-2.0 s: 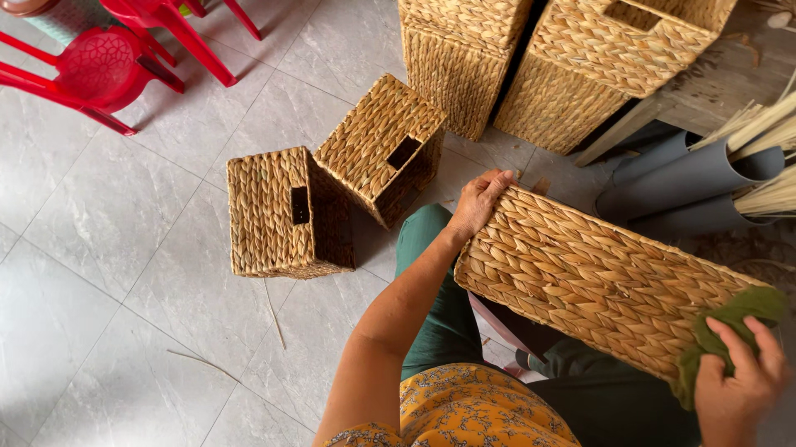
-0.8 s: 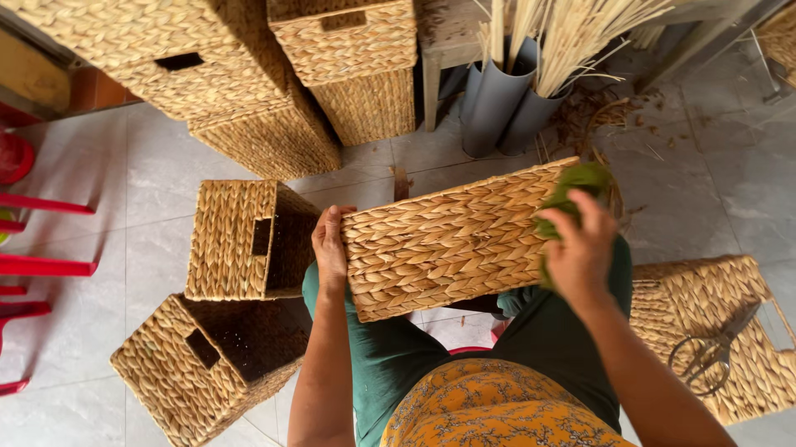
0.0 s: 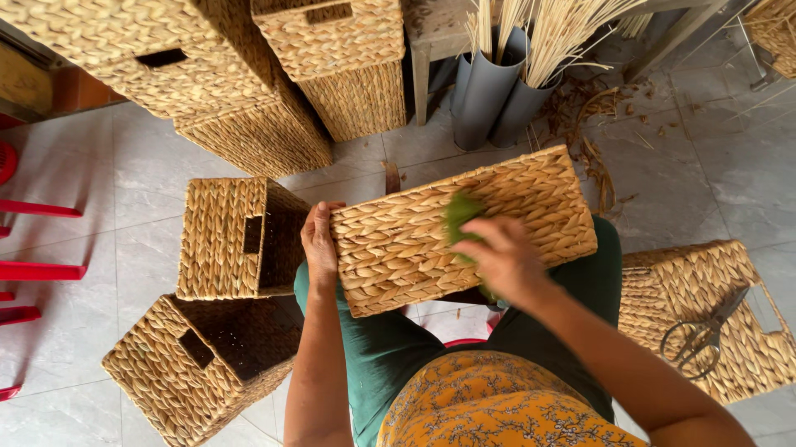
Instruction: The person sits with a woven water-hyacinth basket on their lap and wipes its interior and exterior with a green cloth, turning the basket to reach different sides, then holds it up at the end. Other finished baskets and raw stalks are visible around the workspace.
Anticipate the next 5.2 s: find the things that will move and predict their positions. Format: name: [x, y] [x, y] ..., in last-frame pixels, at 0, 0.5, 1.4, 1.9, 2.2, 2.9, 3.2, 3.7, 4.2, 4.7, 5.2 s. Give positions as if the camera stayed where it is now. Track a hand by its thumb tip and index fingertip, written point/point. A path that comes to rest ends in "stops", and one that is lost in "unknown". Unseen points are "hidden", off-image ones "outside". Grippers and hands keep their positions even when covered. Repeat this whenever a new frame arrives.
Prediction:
woven water-hyacinth basket: [458, 231] [460, 230] [466, 228] [470, 226] [469, 230] [461, 229] [446, 230] [425, 238] [460, 236] [463, 197] [452, 213]
green cloth: [466, 230] [428, 224] [456, 199] [423, 239] [559, 213] [385, 275] [532, 226] [535, 246] [624, 256] [570, 256] [453, 239]
left hand: [321, 205]/[342, 209] [316, 208]/[338, 213] [322, 202]/[343, 207] [325, 204]/[346, 208] [328, 203]/[349, 208] [318, 203]/[339, 209] [325, 197]/[331, 201] [520, 167]/[510, 166] [480, 163]/[469, 185] [323, 183]/[344, 193] [327, 197]/[328, 230]
right hand: [480, 252]/[461, 246] [419, 273]/[402, 257] [454, 238]/[435, 225] [447, 267]/[419, 256] [556, 231]/[542, 216] [409, 311]/[386, 298] [529, 247]/[523, 235] [543, 259]/[544, 248] [647, 263]/[644, 240] [588, 238]/[583, 217] [458, 290]/[458, 265]

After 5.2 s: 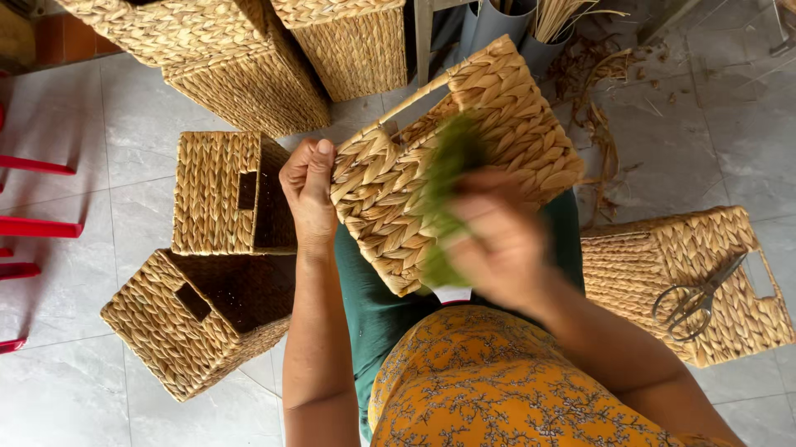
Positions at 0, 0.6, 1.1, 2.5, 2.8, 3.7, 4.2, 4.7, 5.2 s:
woven water-hyacinth basket: [450, 164] [426, 161] [437, 143] [420, 128] [422, 125] [460, 204] [478, 165] [463, 178] [466, 180]
green cloth: [450, 186] [533, 108] [377, 227] [465, 130] [540, 99] [606, 126] [617, 201] [624, 160] [372, 142]
left hand: [321, 143]/[322, 179] [307, 137]/[307, 173] [292, 135]/[306, 168] [296, 117]/[305, 146] [322, 102]/[327, 95] [340, 148]/[356, 152] [289, 144]/[304, 129] [327, 135]/[337, 127] [322, 136]/[337, 128]
right hand: [453, 239]/[455, 212] [540, 130]/[523, 110] [359, 287]/[343, 270] [506, 141]/[506, 131] [584, 97]/[590, 85] [579, 120]/[578, 116] [633, 143]/[620, 143] [643, 144]/[638, 137] [398, 186]/[381, 175]

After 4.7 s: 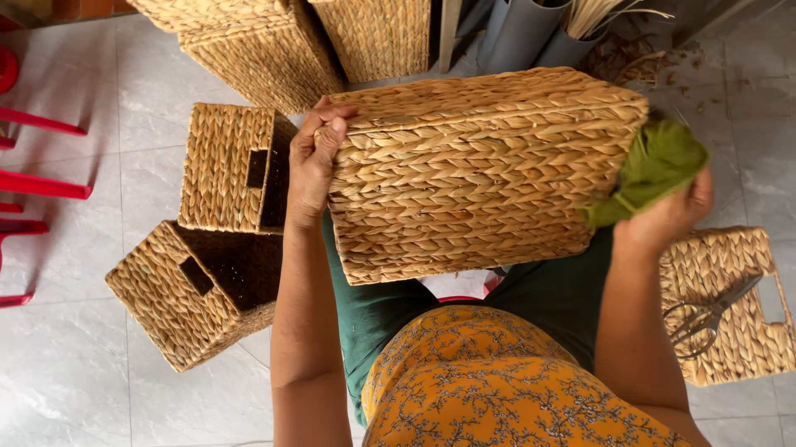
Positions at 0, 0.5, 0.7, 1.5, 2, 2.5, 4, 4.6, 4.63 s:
woven water-hyacinth basket: [479, 176] [482, 179] [470, 182] [485, 175] [480, 178] [484, 175] [457, 179] stops
green cloth: [649, 171] [388, 131] [550, 113] [412, 170] [544, 184] [409, 230] [575, 174] [542, 143] [563, 139]
right hand: [671, 156]/[667, 149] [411, 179]/[394, 167] [552, 152]/[540, 132] [424, 226]/[394, 204] [515, 220]/[508, 209] [437, 271]/[416, 254] [529, 206]/[541, 185] [513, 157]/[518, 141] [537, 151]/[543, 133]

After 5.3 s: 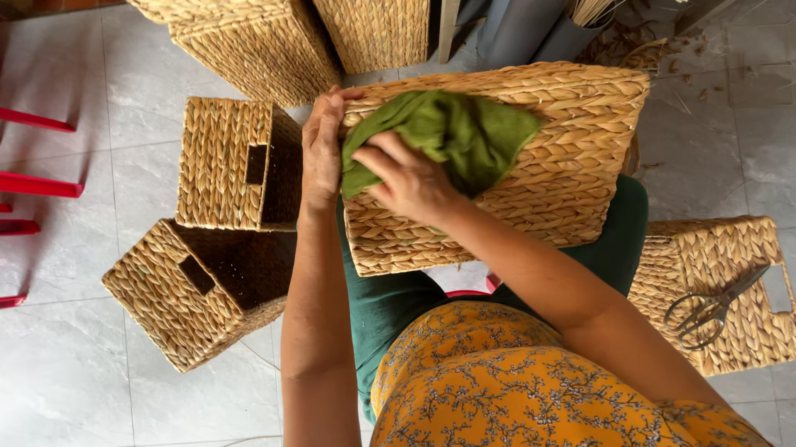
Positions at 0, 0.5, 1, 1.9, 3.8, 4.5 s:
woven water-hyacinth basket: [488, 171] [467, 168] [495, 163] [483, 163] [466, 144] [481, 166]
green cloth: [445, 139] [590, 121] [446, 185] [478, 183] [579, 151] [346, 174]
left hand: [332, 97]/[360, 98] [340, 93]/[366, 95] [342, 97]/[366, 96] [342, 97]/[366, 96] [358, 59]/[382, 56] [340, 100]/[357, 91]
right hand: [375, 175]/[365, 150] [549, 131]/[566, 109] [387, 236]/[374, 207] [471, 209]/[467, 187] [554, 146]/[563, 133] [370, 199]/[353, 170]

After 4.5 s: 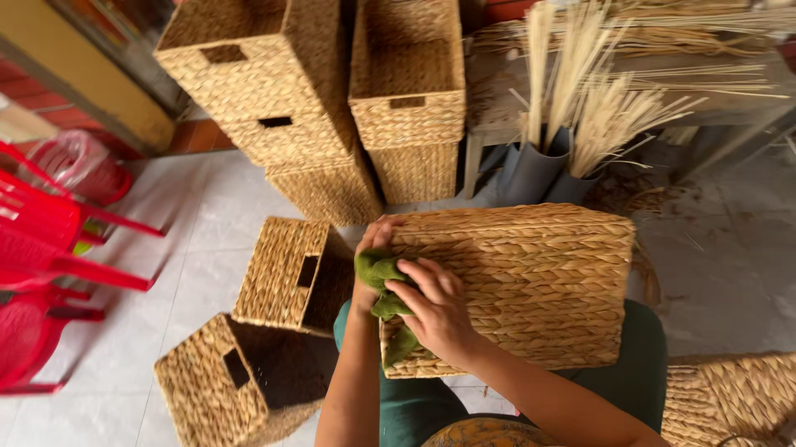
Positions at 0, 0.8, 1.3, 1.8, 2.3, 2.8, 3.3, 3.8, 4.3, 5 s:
woven water-hyacinth basket: [504, 289] [499, 297] [490, 298] [499, 299] [500, 295] [504, 291] [510, 288] [483, 297] [488, 288] [475, 296]
green cloth: [388, 288] [536, 261] [463, 255] [556, 248] [438, 266] [585, 251] [442, 278] [593, 287] [424, 308] [590, 318]
left hand: [389, 230]/[402, 225] [388, 223]/[404, 222] [380, 228]/[395, 228] [392, 222]/[407, 222] [381, 226]/[400, 223] [393, 218]/[410, 221] [388, 221]/[406, 222] [382, 228]/[399, 225] [369, 221]/[387, 219] [378, 226]/[394, 224]
right hand: [406, 312]/[395, 286] [520, 273]/[524, 254] [466, 273]/[452, 254] [539, 263]/[535, 238] [448, 274]/[439, 256] [568, 266]/[579, 245] [429, 327]/[406, 302] [595, 303]/[583, 278] [404, 364]/[391, 341] [573, 358]/[562, 327]

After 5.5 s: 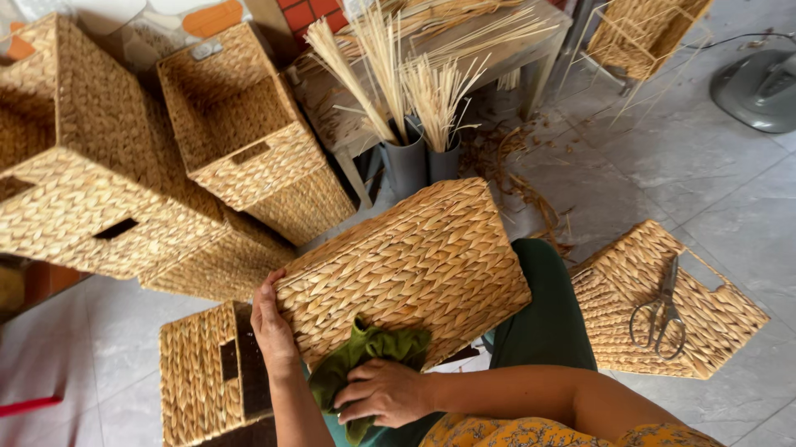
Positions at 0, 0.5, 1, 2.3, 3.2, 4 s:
woven water-hyacinth basket: [400, 286] [400, 288] [400, 285] [393, 291] [408, 283] [432, 294]
green cloth: [363, 366] [476, 277] [355, 319] [422, 222] [423, 327] [529, 169]
left hand: [264, 287]/[281, 274] [269, 289]/[290, 273] [264, 290]/[285, 276] [261, 290]/[279, 278] [270, 303]/[291, 285] outside/[314, 434]
right hand: [379, 422]/[344, 423] [484, 308]/[468, 295] [354, 369]/[322, 359] [426, 241]/[413, 238] [438, 351]/[409, 363] [548, 189]/[533, 185]

